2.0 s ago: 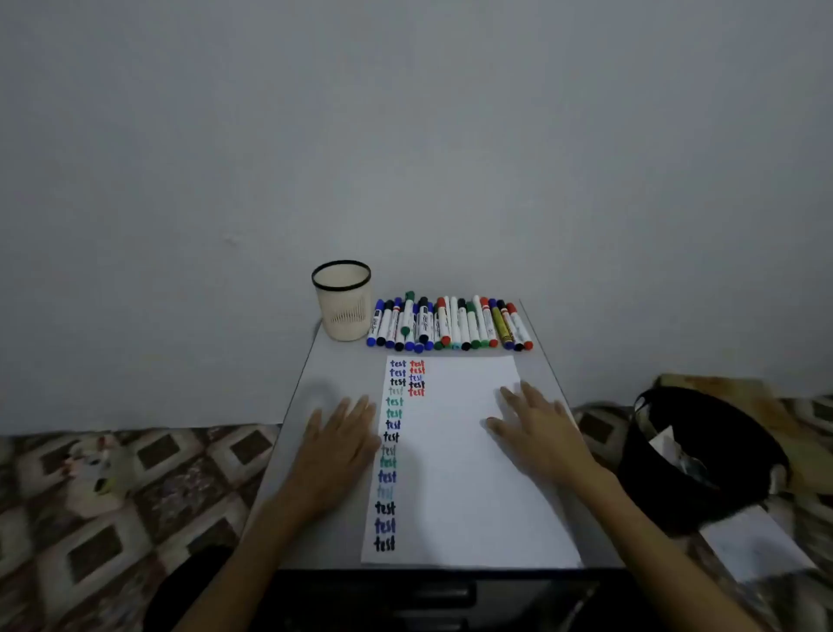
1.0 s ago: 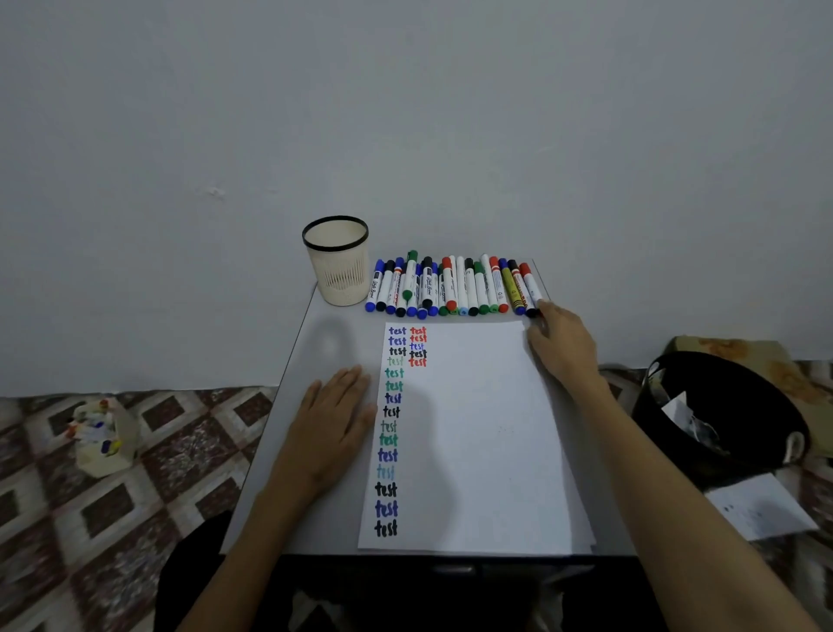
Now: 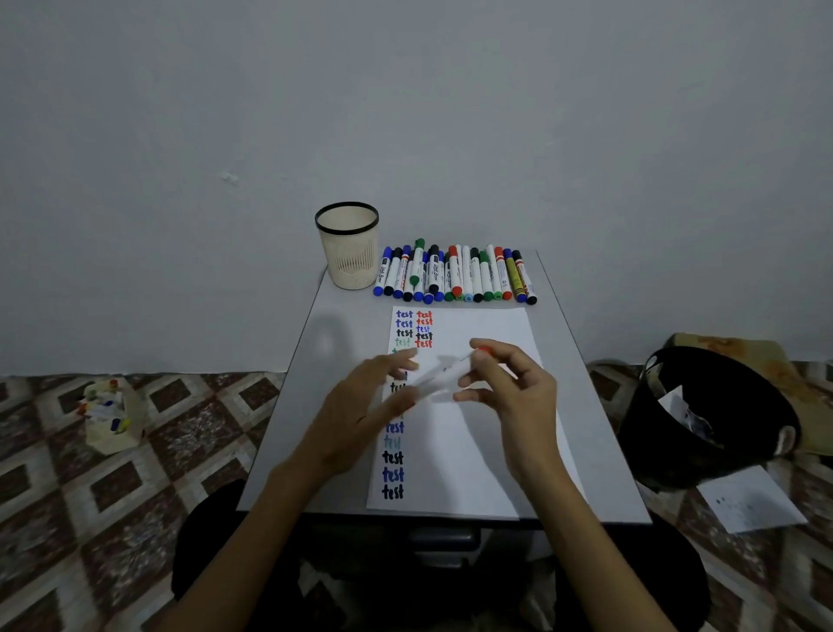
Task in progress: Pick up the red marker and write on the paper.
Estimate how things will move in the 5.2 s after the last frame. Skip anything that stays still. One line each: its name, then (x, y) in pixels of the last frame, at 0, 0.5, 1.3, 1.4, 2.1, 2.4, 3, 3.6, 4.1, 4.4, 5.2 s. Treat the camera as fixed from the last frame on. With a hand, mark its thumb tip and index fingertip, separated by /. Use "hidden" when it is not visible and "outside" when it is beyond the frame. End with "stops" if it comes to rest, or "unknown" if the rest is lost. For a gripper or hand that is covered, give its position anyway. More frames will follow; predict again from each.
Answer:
white marker with red cap: (445, 373) (459, 374) (497, 352) (497, 343) (455, 318) (449, 318) (448, 320) (450, 320) (452, 320) (454, 320) (474, 313)
left hand: (413, 386)/(419, 357) (440, 385)/(452, 387) (385, 388)/(384, 343) (380, 385)/(378, 352) (385, 375)/(386, 361) stops
right hand: (478, 356)/(471, 344) (457, 360)/(445, 377) (486, 340)/(488, 344) (484, 331)/(477, 325) (424, 324)/(437, 324) (425, 330)/(435, 326) (424, 330)/(433, 327) (425, 330)/(435, 327) (432, 331)/(440, 326) (431, 330)/(442, 325) (434, 309)/(453, 314)

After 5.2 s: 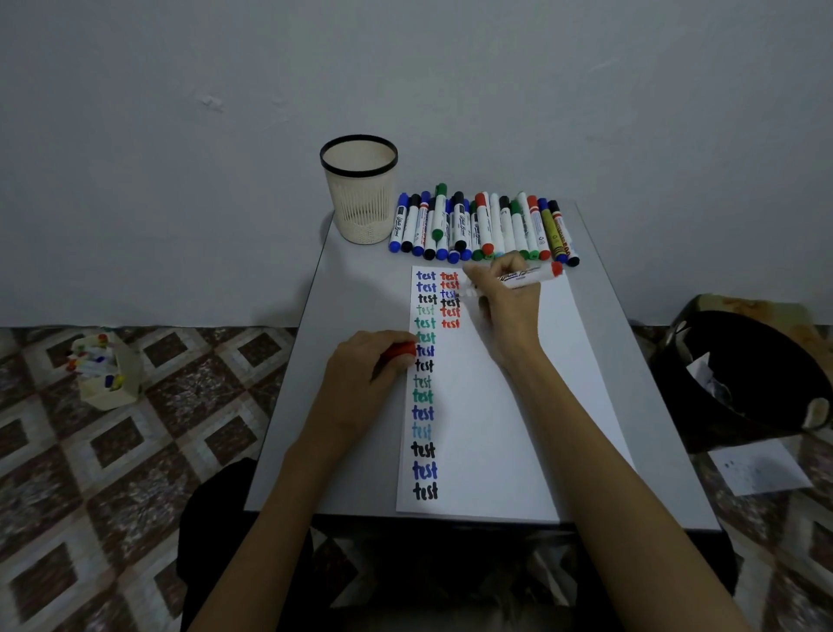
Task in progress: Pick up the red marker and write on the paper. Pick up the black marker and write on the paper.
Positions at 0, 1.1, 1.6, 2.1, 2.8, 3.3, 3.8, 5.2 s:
white marker with red cap: (515, 279) (482, 323) (464, 324) (443, 232) (360, 151) (356, 156) (369, 169) (369, 169)
left hand: (413, 354)/(411, 335) (431, 335)/(429, 311) (415, 322)/(417, 292) (398, 340)/(375, 297) (391, 337)/(377, 328) (392, 340)/(372, 298) (380, 338)/(361, 300) (396, 355)/(389, 316)
right hand: (465, 272)/(489, 279) (464, 299)/(490, 319) (492, 291)/(465, 319) (437, 237)/(435, 232) (358, 144)/(356, 126) (357, 142)/(356, 129) (380, 144)/(388, 123) (568, 339)/(576, 313)

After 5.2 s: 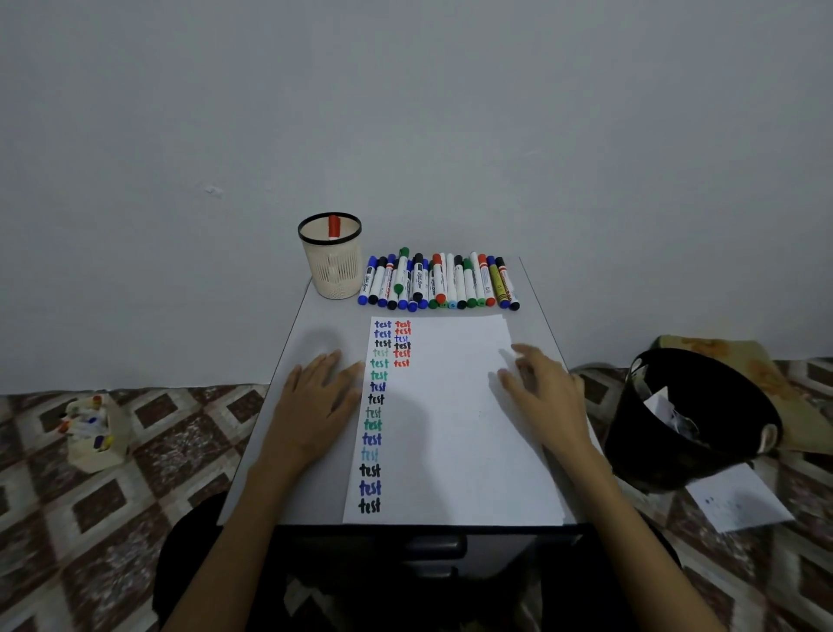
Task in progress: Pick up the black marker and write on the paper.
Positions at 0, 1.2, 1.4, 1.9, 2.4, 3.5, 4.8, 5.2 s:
white marker with black cap: (508, 283) (534, 304) (486, 312) (438, 352) (429, 354) (440, 333) stops
left hand: (356, 387)/(354, 357) (372, 400)/(361, 360) (363, 381)/(350, 345) (417, 371)/(422, 359) (415, 378)/(418, 387) (370, 396)/(372, 377) stops
right hand: (502, 367)/(511, 346) (540, 298)/(544, 291) (522, 296)/(516, 295) (412, 345)/(413, 356) (405, 351)/(408, 365) (405, 345)/(418, 342) (407, 346)/(420, 345) (413, 346)/(424, 344)

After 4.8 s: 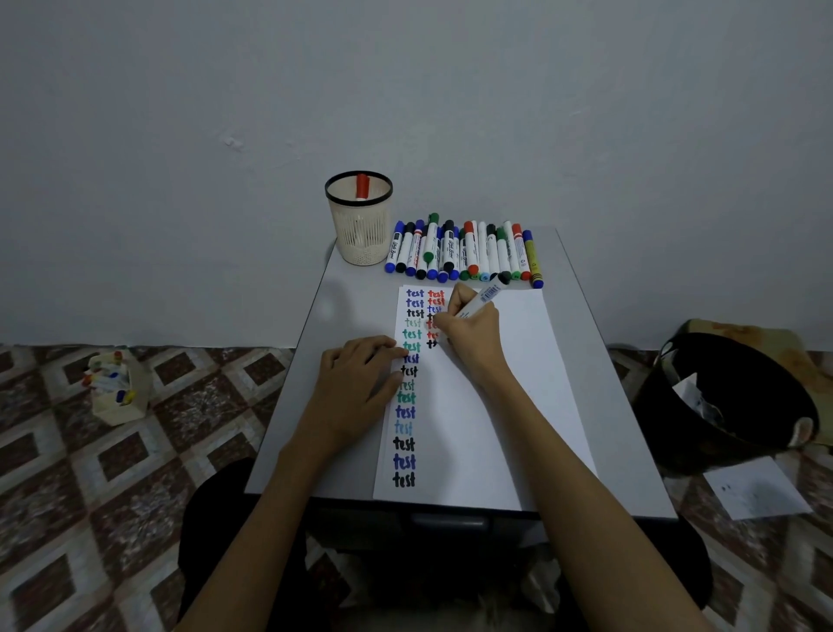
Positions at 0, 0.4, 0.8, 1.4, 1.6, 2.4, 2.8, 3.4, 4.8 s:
white marker with black cap: (474, 305) (475, 306) (476, 306) (499, 301) (490, 305) (448, 339) (430, 342) (418, 357) (372, 130)
left hand: (401, 371)/(401, 351) (400, 370)/(402, 350) (401, 372)/(403, 351) (368, 369)/(383, 343) (368, 357)/(370, 335) (380, 361)/(368, 343) (378, 365)/(375, 341) (378, 367)/(381, 351) (380, 332)/(367, 308)
right hand: (438, 319)/(453, 318) (444, 319)/(457, 318) (446, 317)/(458, 316) (449, 299)/(470, 305) (447, 290)/(458, 293) (437, 339)/(446, 334) (430, 347)/(437, 334) (427, 353)/(439, 356) (376, 144)/(392, 75)

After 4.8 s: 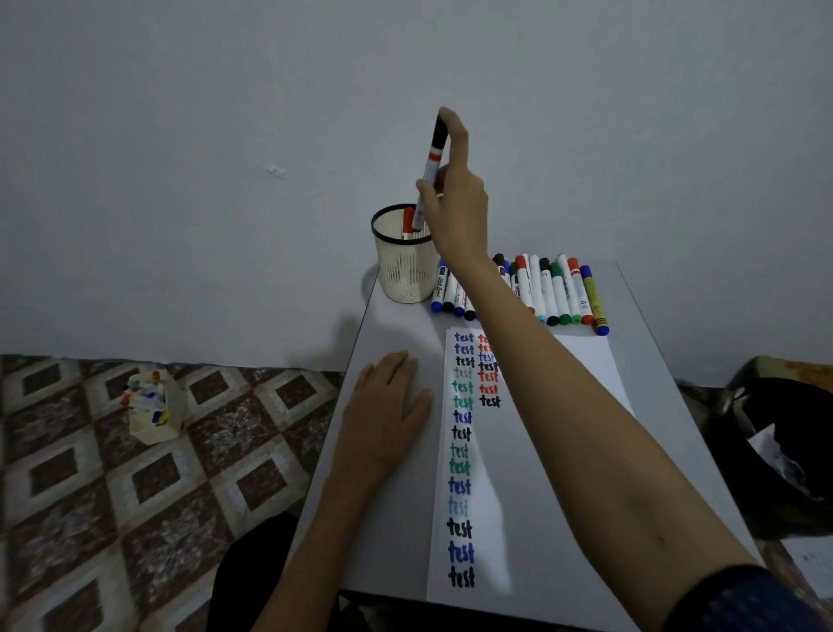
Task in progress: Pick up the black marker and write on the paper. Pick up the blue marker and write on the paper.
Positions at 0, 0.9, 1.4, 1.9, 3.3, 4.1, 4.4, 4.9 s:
white marker with black cap: (431, 171) (391, 243) stops
yellow marker with blue cap: (594, 300) (594, 294) (632, 297) (478, 394) (561, 381) (528, 378) stops
left hand: (429, 388)/(412, 354) (429, 390)/(410, 357) (430, 389)/(411, 358) (459, 407)/(449, 373) (439, 417)/(444, 398) stops
right hand: (430, 180)/(452, 109) (602, 307)/(601, 299) (641, 304)/(643, 298) (519, 365)/(510, 366) (514, 359)/(523, 360) (480, 385)/(499, 389) stops

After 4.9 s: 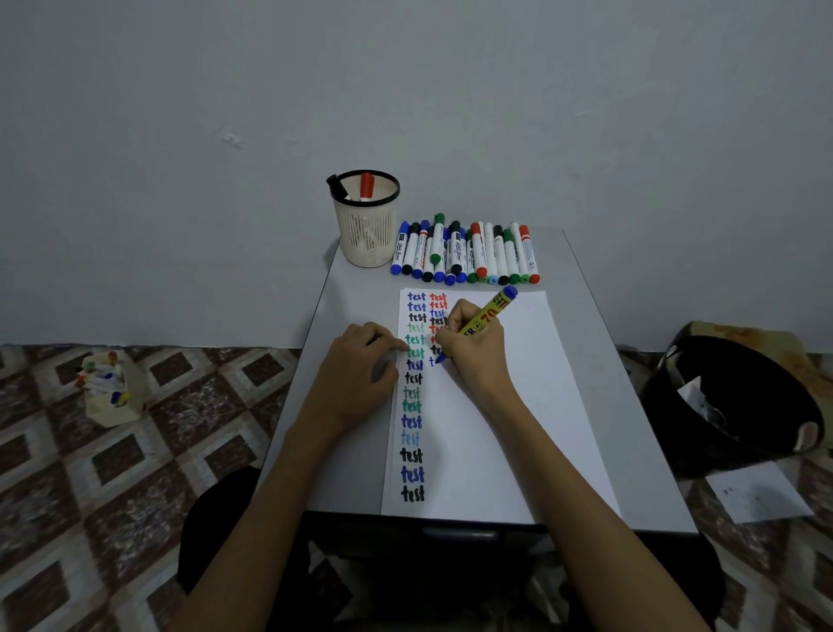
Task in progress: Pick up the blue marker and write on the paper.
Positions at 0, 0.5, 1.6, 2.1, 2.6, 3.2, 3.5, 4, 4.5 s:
yellow marker with blue cap: (479, 322) (484, 322) (508, 321) (465, 321) (437, 331) (433, 338) (433, 340) (412, 328) (402, 125)
left hand: (396, 361)/(401, 347) (396, 360)/(401, 346) (380, 345)/(389, 308) (377, 339)/(377, 320) (377, 338)/(383, 321) (378, 344)/(380, 328) (381, 348)/(384, 330) (365, 328)/(366, 311) (377, 336)/(373, 310)
right hand: (441, 336)/(456, 336) (448, 335)/(460, 335) (453, 312)/(476, 323) (446, 323)/(452, 318) (430, 330)/(425, 324) (436, 338)/(448, 333) (433, 337)/(447, 336) (409, 340)/(407, 319) (405, 139)/(413, 105)

